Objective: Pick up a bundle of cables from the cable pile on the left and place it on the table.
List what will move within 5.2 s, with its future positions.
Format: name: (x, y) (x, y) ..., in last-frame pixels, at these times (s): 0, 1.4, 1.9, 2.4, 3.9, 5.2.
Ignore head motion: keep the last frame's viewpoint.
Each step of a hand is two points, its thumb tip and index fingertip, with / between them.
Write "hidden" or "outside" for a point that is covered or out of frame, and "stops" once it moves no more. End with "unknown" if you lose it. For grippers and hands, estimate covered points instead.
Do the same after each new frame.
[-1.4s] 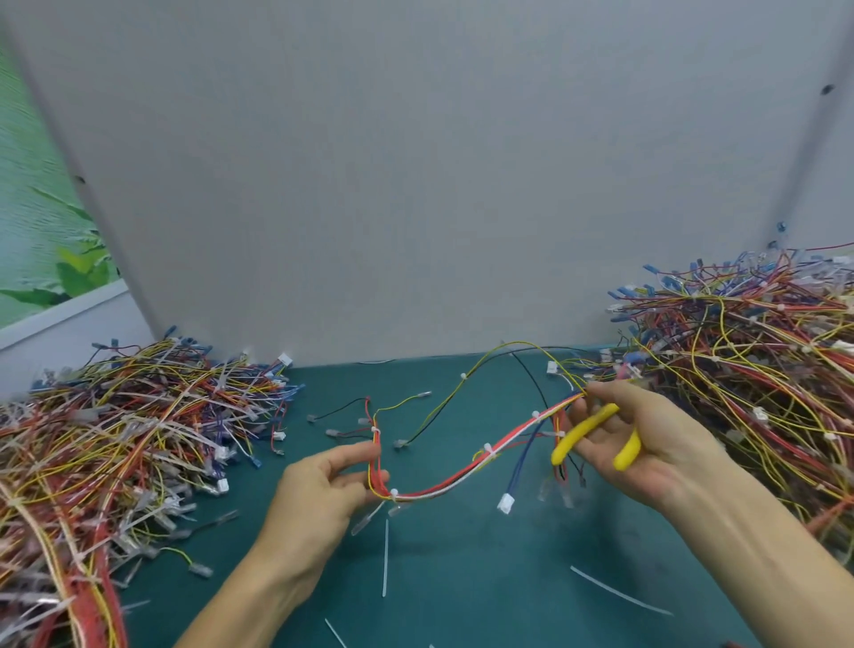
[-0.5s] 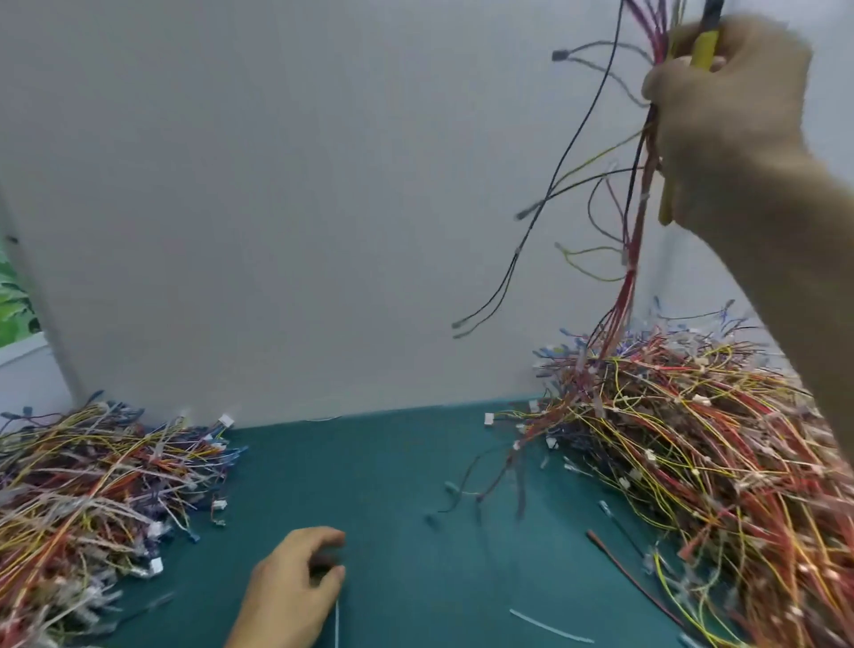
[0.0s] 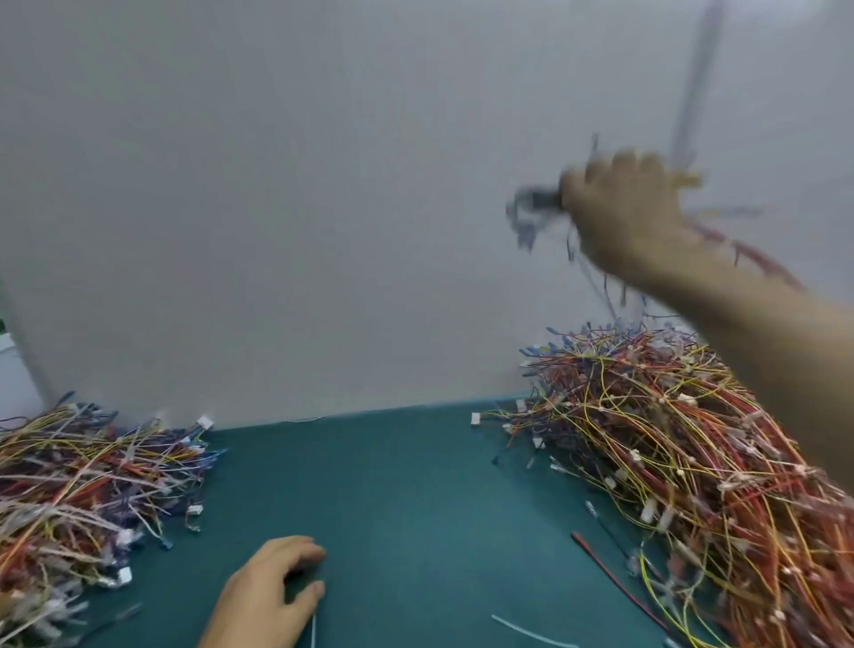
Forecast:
yellow-handled cutting pliers: (567, 198) (485, 379) hidden hidden (468, 492) (477, 484)
red and yellow cable bundle: (741, 250) (674, 410) hidden hidden hidden hidden
red and yellow cable bundle with zip ties: hidden hidden hidden hidden (28, 527) (125, 474)
left hand: (322, 593)/(331, 561) (337, 577)/(345, 549) unknown
right hand: (604, 212)/(588, 192) (459, 391)/(461, 385) unknown

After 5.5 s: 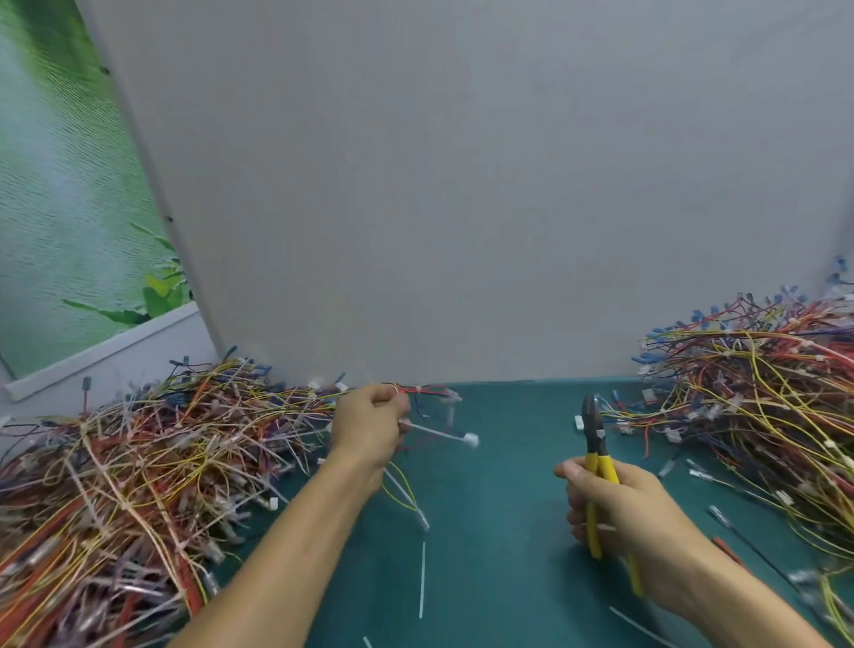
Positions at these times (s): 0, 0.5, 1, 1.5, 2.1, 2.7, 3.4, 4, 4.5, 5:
yellow-handled cutting pliers: (600, 465) (523, 399) (394, 393) (469, 317) (466, 361) (452, 369) (565, 334) (705, 366) (674, 384) (687, 350)
red and yellow cable bundle with zip ties: (394, 461) (338, 492) (338, 492) (416, 417) (391, 476) (370, 485) (455, 460) (523, 499) (515, 522) (518, 468)
left hand: (403, 399)/(409, 405) (419, 436)/(427, 437) (433, 465)/(439, 451) (387, 428)/(391, 437) (272, 442)/(269, 433) (280, 408)/(292, 409) (338, 427)/(338, 398) (362, 513)/(360, 500) (393, 557)/(375, 548) (391, 480)/(401, 473)
right hand: (559, 465)/(553, 479) (495, 410)/(506, 426) (397, 407)/(412, 412) (451, 324)/(456, 341) (447, 370)/(455, 388) (430, 382)/(437, 399) (526, 346)/(532, 361) (670, 371)/(682, 401) (639, 398)/(653, 413) (663, 380)/(668, 384)

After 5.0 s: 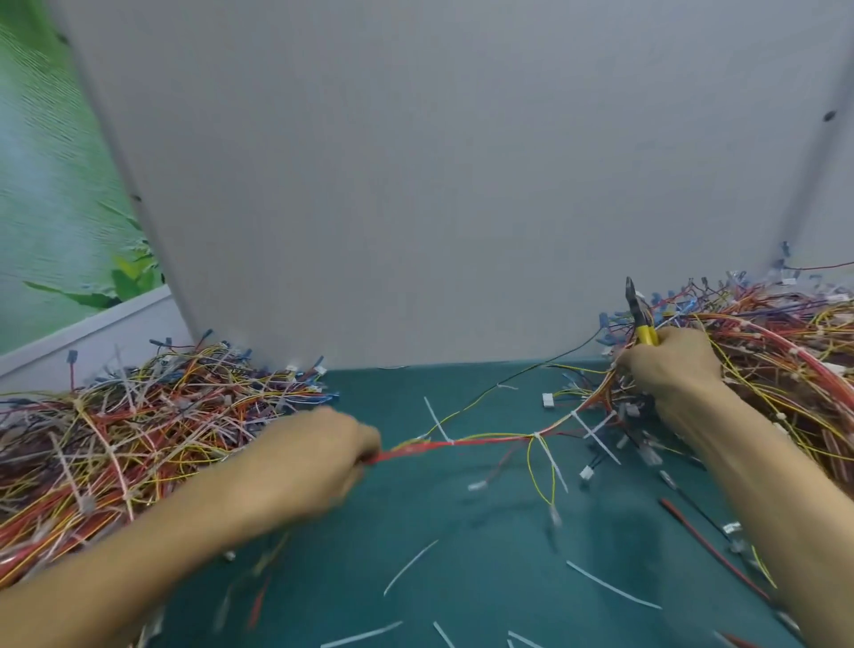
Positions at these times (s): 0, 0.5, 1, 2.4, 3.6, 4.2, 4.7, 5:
yellow-handled cutting pliers: (643, 329) (603, 357) (612, 400) (491, 407) (598, 423) (588, 443) (584, 449) (590, 445)
red and yellow cable bundle with zip ties: (487, 440) (488, 491) (489, 547) (477, 540) (472, 537) (472, 557) stops
left hand: (366, 453)/(376, 447) (333, 408)/(369, 410) (333, 459)/(337, 414) (363, 462)/(362, 444) (352, 447)/(352, 428) (357, 465)/(362, 451) (360, 471)/(355, 467) (363, 464)/(356, 461)
right hand: (621, 357)/(626, 361) (601, 402)/(601, 403) (603, 415)/(622, 425) (473, 418)/(505, 423) (560, 450)/(565, 441) (562, 481)/(577, 475) (559, 481)/(583, 486) (557, 472)/(588, 477)

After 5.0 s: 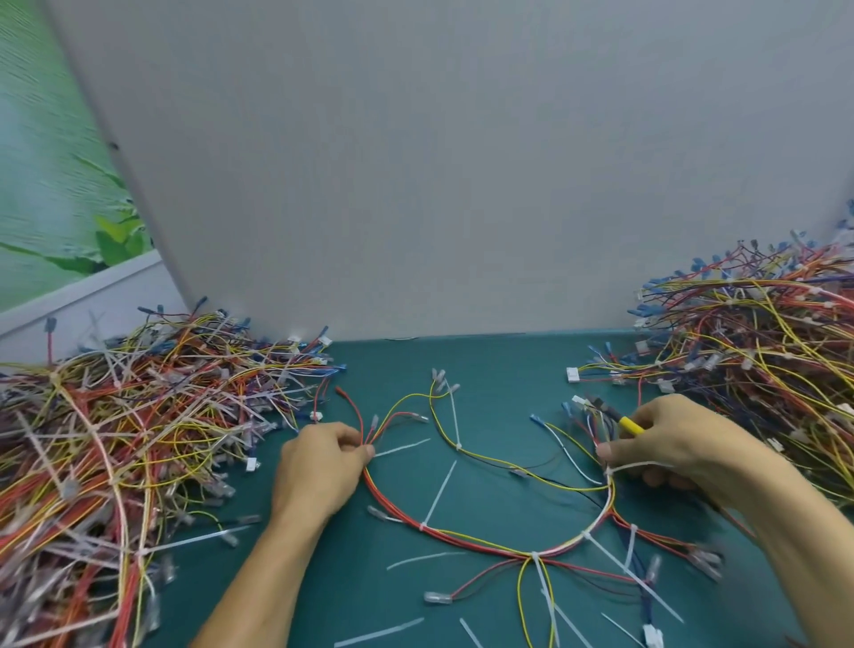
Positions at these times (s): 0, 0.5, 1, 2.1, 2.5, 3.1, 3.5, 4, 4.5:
yellow-handled cutting pliers: (627, 425) (606, 428) (642, 414) (668, 446) (638, 471) (641, 483) (637, 486) (635, 489) (634, 493)
red and yellow cable bundle with zip ties: (494, 548) (491, 555) (497, 554) (465, 540) (499, 558) stops
left hand: (375, 442)/(367, 439) (379, 439)/(375, 431) (411, 432)/(412, 417) (624, 455)/(597, 457) (567, 465)/(574, 469) (558, 467)/(566, 466) stops
right hand: (589, 454)/(623, 460) (583, 463)/(605, 462) (598, 422)/(635, 433) (659, 477)/(672, 468) (641, 484)/(650, 481) (647, 476)/(629, 448) (657, 476)/(632, 457) (653, 484)/(635, 467) (656, 483)/(637, 474)

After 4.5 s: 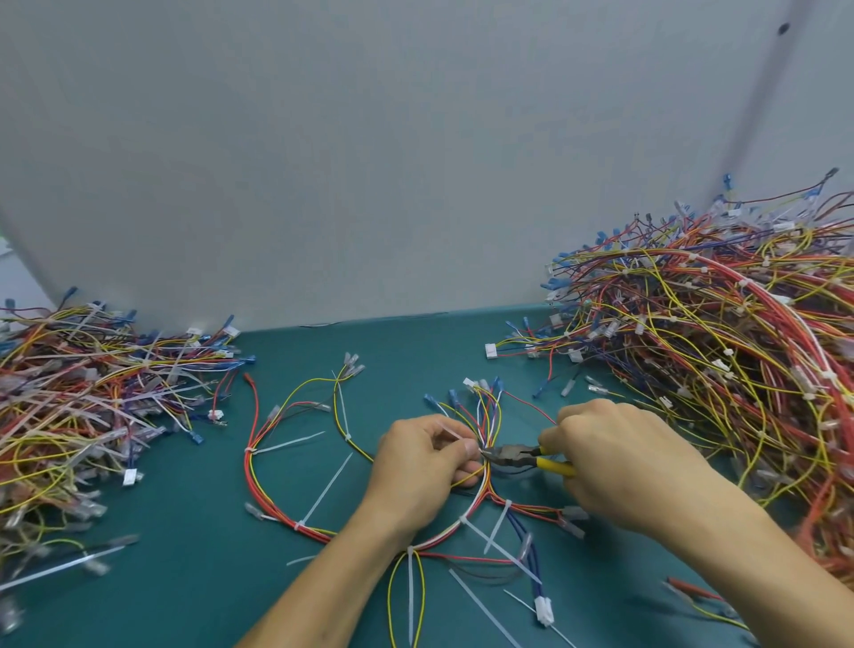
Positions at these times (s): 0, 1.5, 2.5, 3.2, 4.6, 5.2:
yellow-handled cutting pliers: (542, 461) (588, 475) (577, 507) (576, 505) (566, 481) (547, 500)
left hand: (468, 447)/(479, 446) (515, 476)/(511, 465) (509, 472)/(513, 466) (509, 473)/(518, 459) (450, 457)/(449, 436) (481, 503)/(479, 493)
right hand: (560, 449)/(545, 442) (607, 480)/(639, 481) (598, 510)/(602, 500) (592, 496)/(583, 486) (570, 500)/(558, 456) (571, 520)/(533, 466)

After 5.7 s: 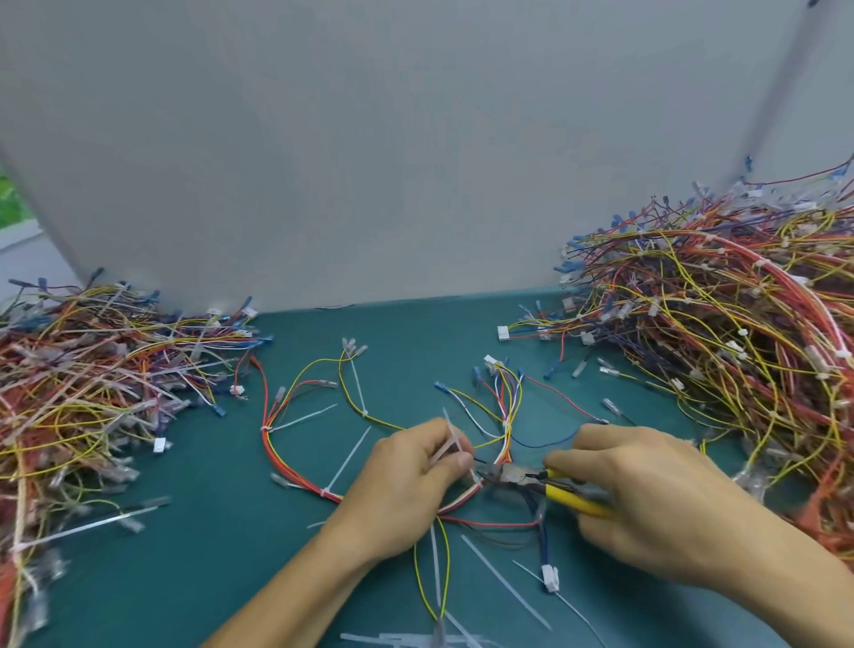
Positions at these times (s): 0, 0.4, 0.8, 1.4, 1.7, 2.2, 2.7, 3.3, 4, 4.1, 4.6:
yellow-handled cutting pliers: (547, 488) (547, 493) (546, 494) (546, 492) (545, 491) (546, 492) (541, 495) (514, 484) (502, 500) stops
red and yellow cable bundle with zip ties: (435, 514) (435, 515) (434, 516) (435, 516) (435, 516) (435, 516) (432, 514) (415, 516) (417, 505) stops
left hand: (469, 455)/(471, 463) (469, 461)/(470, 470) (474, 466)/(475, 477) (472, 471)/(476, 479) (469, 470)/(475, 480) (470, 470)/(476, 480) (467, 464)/(476, 472) (378, 501)/(386, 485) (425, 476)/(422, 491) (426, 480)/(421, 492) (421, 475)/(413, 491)
right hand: (566, 498)/(548, 463) (570, 500)/(555, 475) (572, 492)/(542, 461) (600, 521)/(568, 497) (599, 511)/(565, 486) (604, 522)/(571, 499) (564, 491)/(549, 472) (521, 467)/(515, 456) (526, 496)/(503, 474) (525, 498)/(497, 471) (516, 502)/(482, 468)

